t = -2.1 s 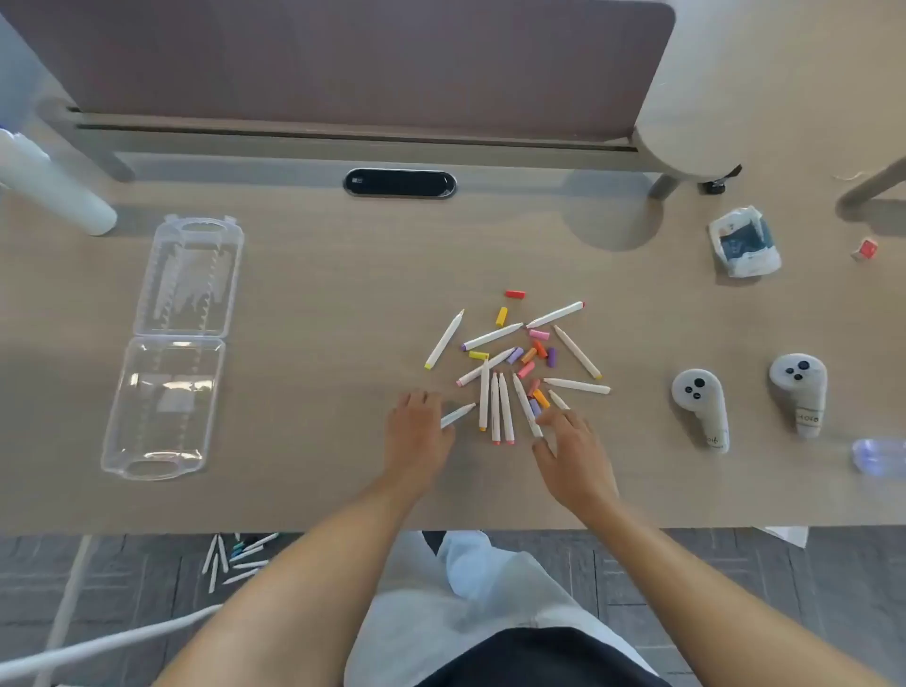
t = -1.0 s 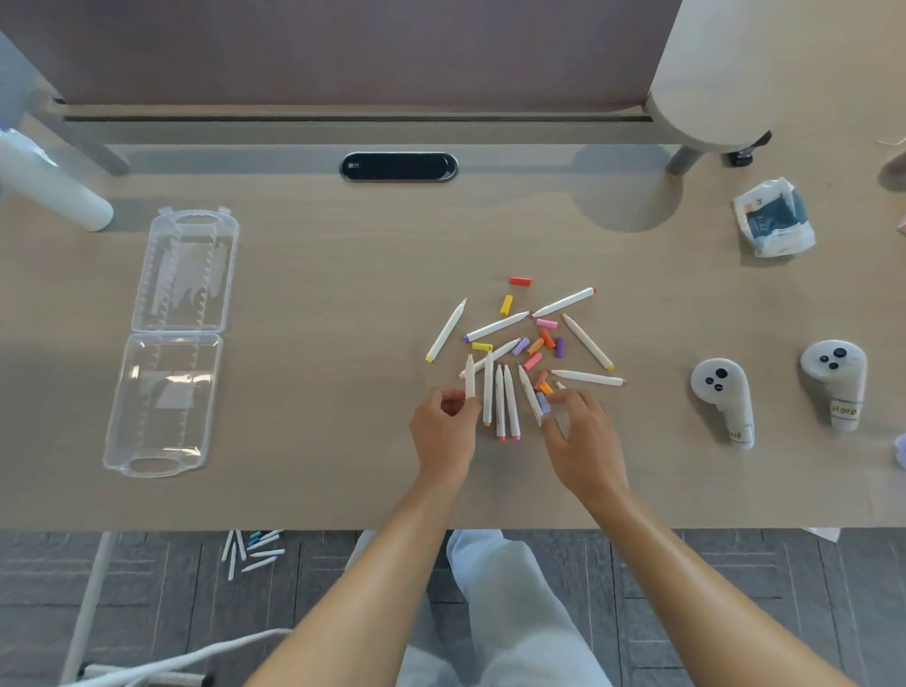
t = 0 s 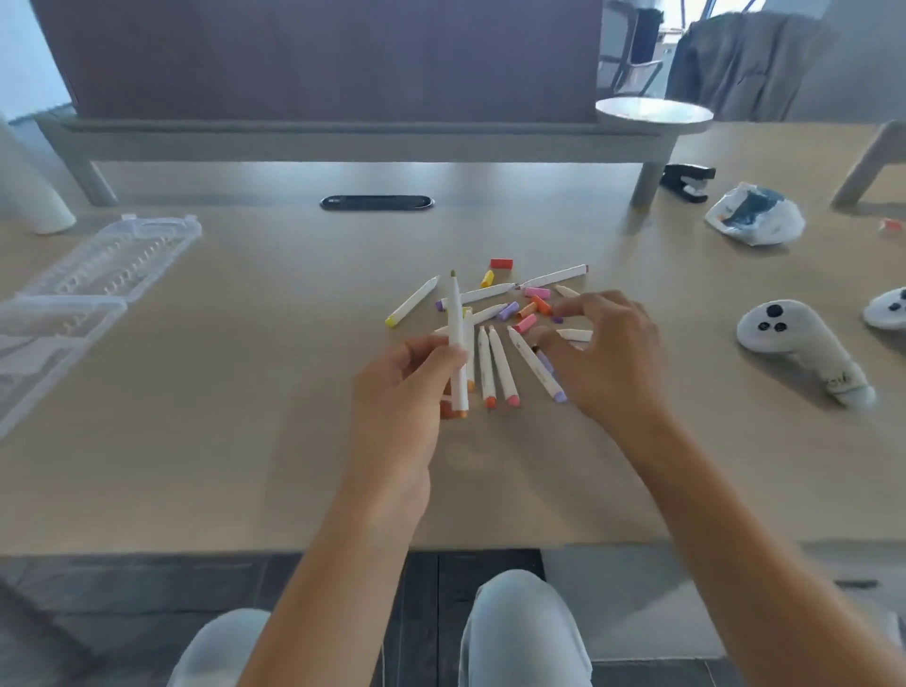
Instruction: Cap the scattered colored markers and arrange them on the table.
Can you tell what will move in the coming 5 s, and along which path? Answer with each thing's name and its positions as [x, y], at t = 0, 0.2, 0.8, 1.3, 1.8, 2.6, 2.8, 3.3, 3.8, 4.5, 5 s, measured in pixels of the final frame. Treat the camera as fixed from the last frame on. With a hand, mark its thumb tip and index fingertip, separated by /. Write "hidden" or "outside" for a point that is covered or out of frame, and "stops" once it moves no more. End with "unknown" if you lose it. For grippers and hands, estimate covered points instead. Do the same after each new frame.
white marker with brown end: [457, 344] [468, 341] [444, 310] [452, 311] [484, 364] [279, 391] [220, 393] [186, 379] [179, 361] [175, 374] [175, 374]
orange-brown marker cap: [527, 309] [527, 309] [524, 286] [522, 265] [519, 275] [307, 336] [248, 341] [219, 347] [205, 333] stops
left hand: [460, 347]/[469, 344] [471, 344]/[480, 340] [447, 318]/[456, 315] [453, 316]/[459, 312] [486, 378]/[489, 371] [274, 411]/[278, 396] [217, 412]/[218, 397] [178, 389]/[186, 383] [169, 373]/[170, 360] [359, 370]/[353, 352] [425, 295]/[418, 277]
right hand: [542, 325]/[546, 308] [556, 326]/[564, 315] [516, 303]/[532, 307] [514, 273]/[518, 267] [524, 294]/[521, 262] [322, 369]/[296, 323] [266, 379]/[232, 328] [271, 390]/[276, 358] [271, 416]/[281, 382] [422, 402]/[423, 381] [476, 339]/[472, 327]

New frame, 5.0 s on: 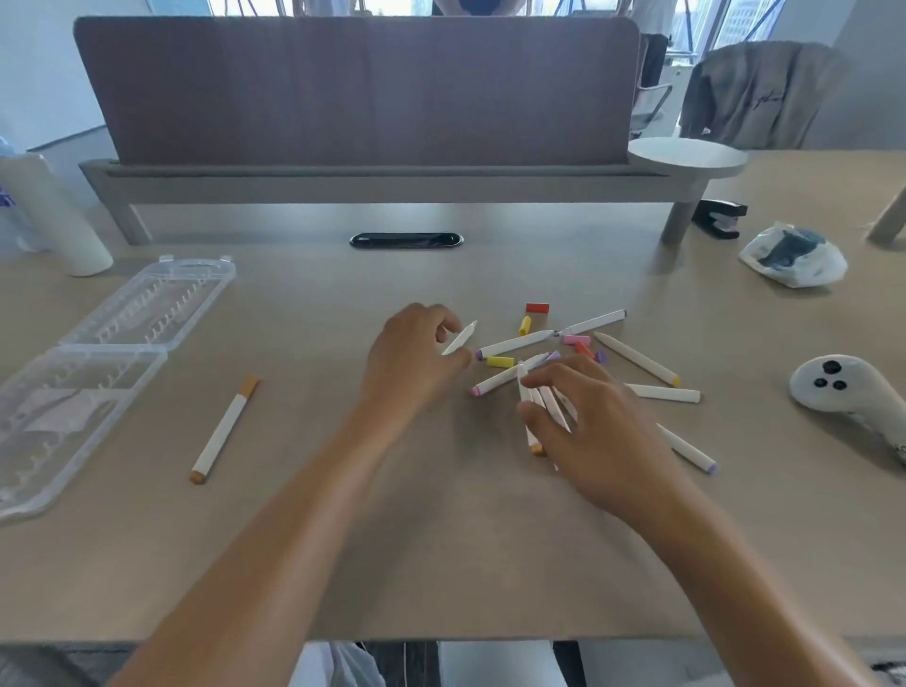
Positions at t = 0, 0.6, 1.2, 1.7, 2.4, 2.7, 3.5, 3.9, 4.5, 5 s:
white marker with yellow end: [457, 340] [453, 346] [456, 328] [465, 309] [497, 460] [463, 473] [322, 466] [283, 456] [264, 451] [243, 399]
lemon yellow marker cap: [500, 361] [500, 361] [492, 360] [545, 330] [570, 383] [504, 395] [348, 406] [316, 412] [283, 420] [259, 379]
left hand: [469, 350]/[460, 331] [443, 352]/[439, 348] [446, 342]/[446, 337] [458, 314]/[463, 314] [491, 489]/[500, 476] [448, 507]/[458, 494] [294, 505]/[302, 492] [246, 495]/[263, 471] [300, 538]/[282, 475] [305, 456]/[282, 401]
right hand: [527, 402]/[520, 387] [499, 349]/[499, 340] [498, 356]/[492, 356] [547, 336]/[539, 325] [587, 382]/[573, 367] [519, 395]/[505, 381] [342, 423]/[330, 400] [304, 432]/[297, 407] [333, 504]/[333, 463] [342, 501]/[341, 466]

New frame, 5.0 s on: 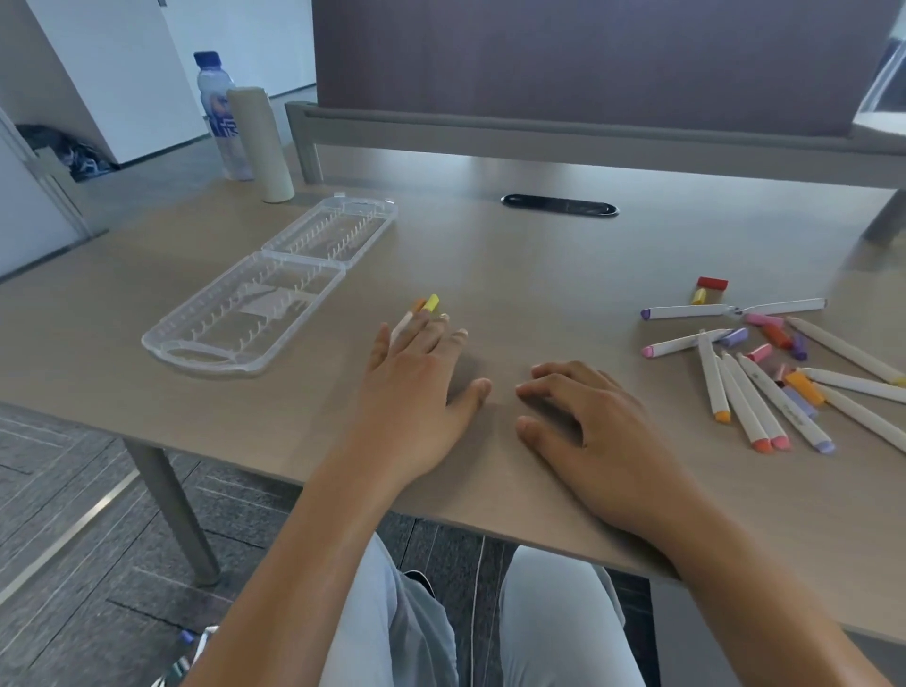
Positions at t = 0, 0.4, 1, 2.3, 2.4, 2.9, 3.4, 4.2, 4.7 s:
white marker with yellow end: [422, 314] [412, 331] stops
white marker with pink end: [685, 343] [685, 343] [708, 336] [744, 276] [739, 274] [721, 264] [736, 288] [716, 366] [628, 334]
pink marker cap: [764, 320] [764, 320] [764, 320] [764, 320] [764, 320] [752, 305] [823, 279] [767, 303] [668, 289]
left hand: [487, 371]/[464, 319] [675, 382]/[642, 355] [682, 334]/[681, 316] [734, 279]/[749, 279] [728, 277]/[742, 278] [711, 270]/[723, 267] [722, 302]/[744, 285] [706, 376]/[730, 360] [600, 360]/[629, 344]
right hand: [521, 420]/[515, 390] [697, 442]/[680, 413] [818, 409]/[802, 393] [816, 318]/[805, 307] [803, 311]/[795, 300] [757, 296]/[753, 297] [844, 254]/[828, 243] [814, 298]/[797, 284] [698, 287]/[698, 270]

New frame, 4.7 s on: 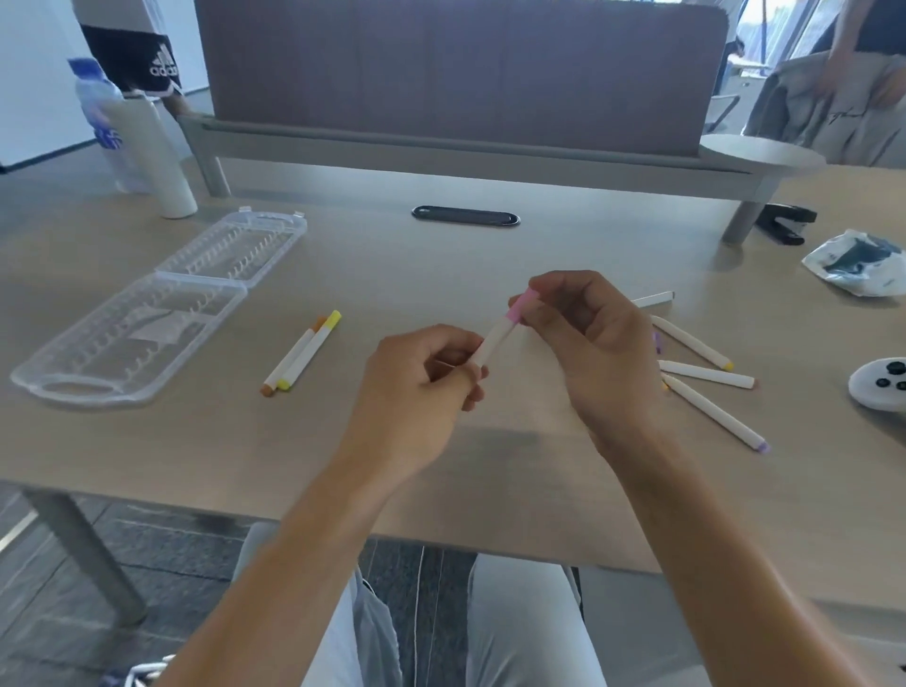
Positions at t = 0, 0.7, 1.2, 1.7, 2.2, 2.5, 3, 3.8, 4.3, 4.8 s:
white marker with pink end: [490, 344] [355, 369] [326, 347] [304, 360] stops
pink marker cap: [522, 303] [373, 346] [335, 334] [323, 327] stops
white marker with dark purple end: [573, 315] [573, 315] [573, 315] [573, 315] [573, 315] [572, 314] [577, 321] [583, 306] [595, 308] [599, 314]
dark purple marker cap: [657, 341] [657, 341] [657, 341] [657, 341] [657, 341] [657, 341] [652, 340] [666, 308] [668, 305] [660, 307]
left hand: [464, 370]/[485, 355] [362, 376]/[349, 360] [375, 372]/[370, 353] [454, 363]/[441, 350] [592, 324]/[582, 313] [567, 316]/[571, 299] [567, 315]/[571, 313] [589, 302]/[600, 300] [591, 306]/[603, 301] [602, 311]/[610, 306]
right hand: [536, 303]/[536, 289] [419, 385]/[425, 370] [421, 397]/[425, 390] [498, 380]/[497, 373] [652, 379]/[646, 375] [673, 341]/[667, 328] [645, 346]/[652, 328] [679, 314]/[662, 301] [680, 314]/[667, 296] [672, 315]/[656, 298]

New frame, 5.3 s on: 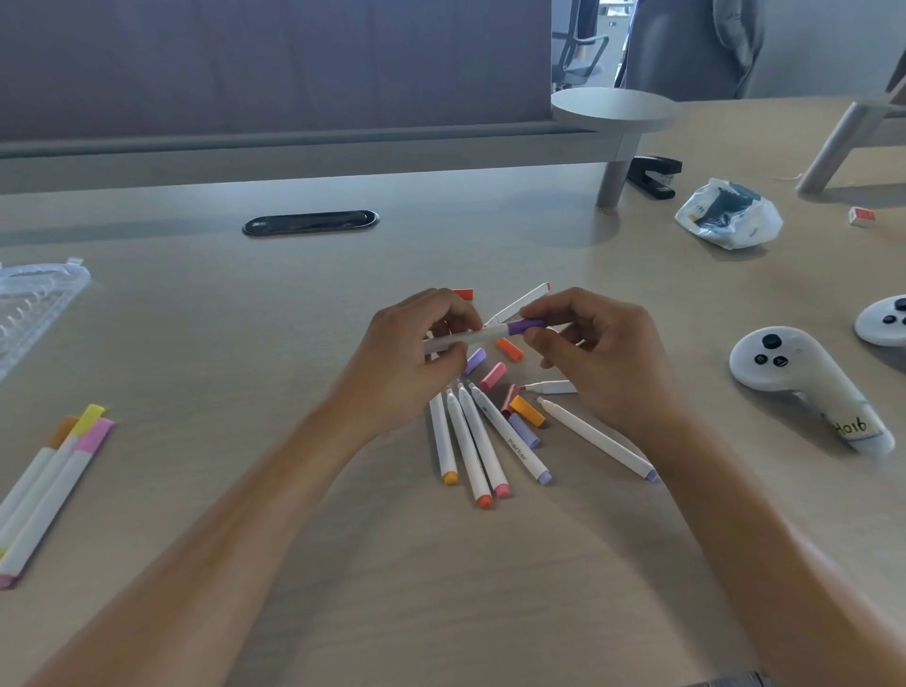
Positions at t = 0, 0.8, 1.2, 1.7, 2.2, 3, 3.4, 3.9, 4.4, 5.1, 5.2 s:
white marker with dark purple end: [470, 337] [470, 339] [464, 333] [189, 467] [154, 484] [90, 514] stops
dark purple marker cap: [525, 326] [525, 326] [517, 322] [214, 434] [142, 447] [144, 438] stops
white marker with red-orange end: [469, 448] [469, 448] [469, 448] [469, 448] [469, 448] [469, 448] [469, 448] [474, 444] [455, 416] [452, 371] [451, 373]
white marker with amber end: [442, 432] [442, 432] [442, 432] [442, 432] [442, 432] [442, 432] [441, 430] [447, 402] [438, 394] [419, 430] [419, 430]
left hand: [467, 346]/[475, 332] [471, 349]/[480, 335] [468, 343]/[472, 328] [158, 499]/[154, 487] [126, 475]/[111, 455] [446, 464]/[436, 447] [447, 471]/[455, 442] [500, 461]/[463, 431] [444, 429]/[434, 431] [447, 373]/[459, 385] [447, 372]/[455, 383]
right hand: [535, 334]/[524, 318] [536, 334]/[518, 323] [532, 332]/[513, 317] [264, 515]/[265, 475] [207, 568]/[222, 540] [568, 501]/[565, 499] [559, 515]/[560, 505] [563, 513]/[568, 511] [565, 512]/[567, 516] [559, 510]/[560, 512] [563, 501]/[559, 497]

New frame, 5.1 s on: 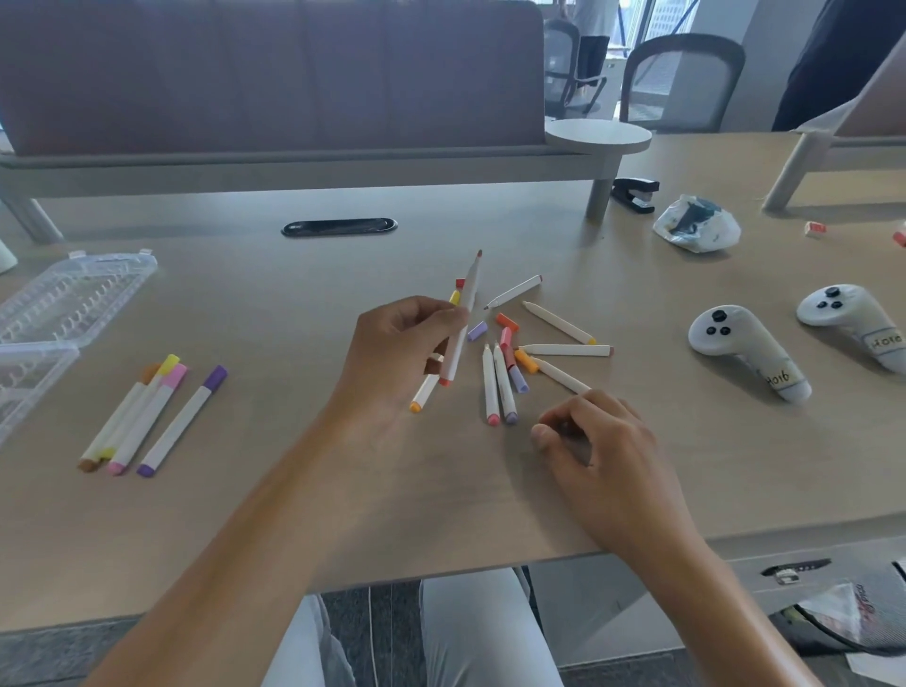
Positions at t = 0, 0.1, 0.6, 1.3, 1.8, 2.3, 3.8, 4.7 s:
white marker with red-orange end: [462, 317] [460, 320] [458, 293] [427, 282] [428, 286] [434, 290] [340, 398] [217, 402]
red-orange marker cap: [507, 322] [507, 322] [507, 322] [507, 322] [507, 322] [496, 321] [349, 318] [222, 384]
left hand: [458, 315]/[466, 325] [458, 316]/[463, 325] [455, 287]/[461, 294] [423, 278]/[428, 286] [421, 282]/[429, 286] [429, 285]/[433, 288] [327, 386]/[344, 375] [192, 412]/[199, 395]
right hand: [542, 427]/[543, 431] [545, 421]/[542, 419] [530, 340]/[526, 330] [520, 312]/[515, 308] [526, 314]/[520, 311] [502, 320]/[506, 324] [364, 318]/[344, 291] [290, 427]/[288, 420]

